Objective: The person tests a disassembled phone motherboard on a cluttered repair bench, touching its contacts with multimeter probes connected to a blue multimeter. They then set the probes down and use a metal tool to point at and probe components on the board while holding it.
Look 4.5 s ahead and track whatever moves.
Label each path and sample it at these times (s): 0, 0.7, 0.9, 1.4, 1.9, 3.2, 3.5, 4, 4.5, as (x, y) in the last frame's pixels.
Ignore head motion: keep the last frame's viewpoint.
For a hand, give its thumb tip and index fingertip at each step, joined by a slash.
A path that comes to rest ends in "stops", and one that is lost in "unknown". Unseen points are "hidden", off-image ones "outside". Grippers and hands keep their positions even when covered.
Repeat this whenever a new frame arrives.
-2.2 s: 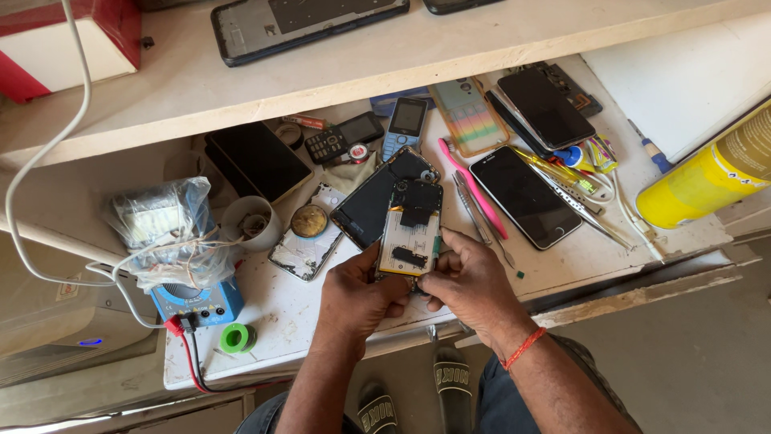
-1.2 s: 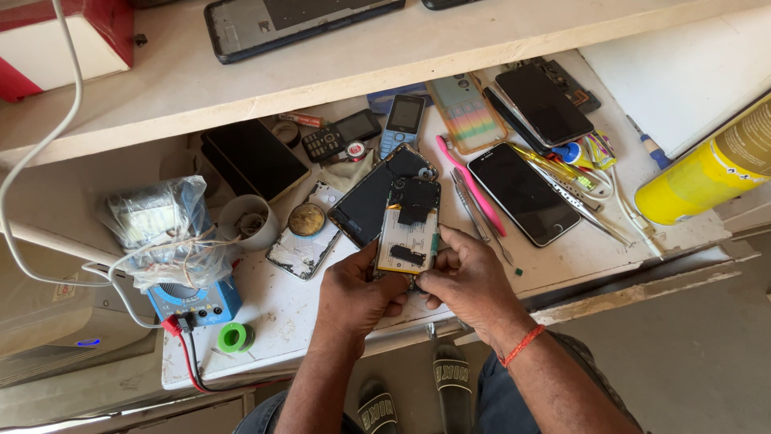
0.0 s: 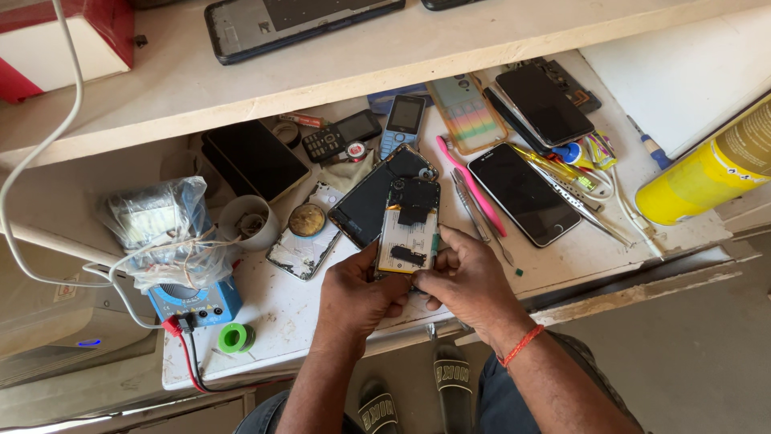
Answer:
silver metal tweezers: (567, 195) (567, 195) (567, 195) (567, 195) (567, 195) (560, 201) (585, 197) (459, 220) (445, 228)
left hand: (410, 278)/(407, 251) (410, 282)/(408, 254) (412, 283)/(410, 255) (409, 285)/(408, 258) (407, 285)/(404, 251) (384, 264)/(391, 262) (382, 264)/(391, 261) (395, 287)/(388, 256) (396, 287)/(388, 254)
right hand: (417, 276)/(416, 233) (418, 275)/(415, 234) (418, 274)/(416, 236) (414, 277)/(414, 235) (425, 270)/(430, 240) (574, 214)/(574, 210) (608, 188)/(609, 176) (451, 237)/(453, 221) (436, 246)/(438, 229)

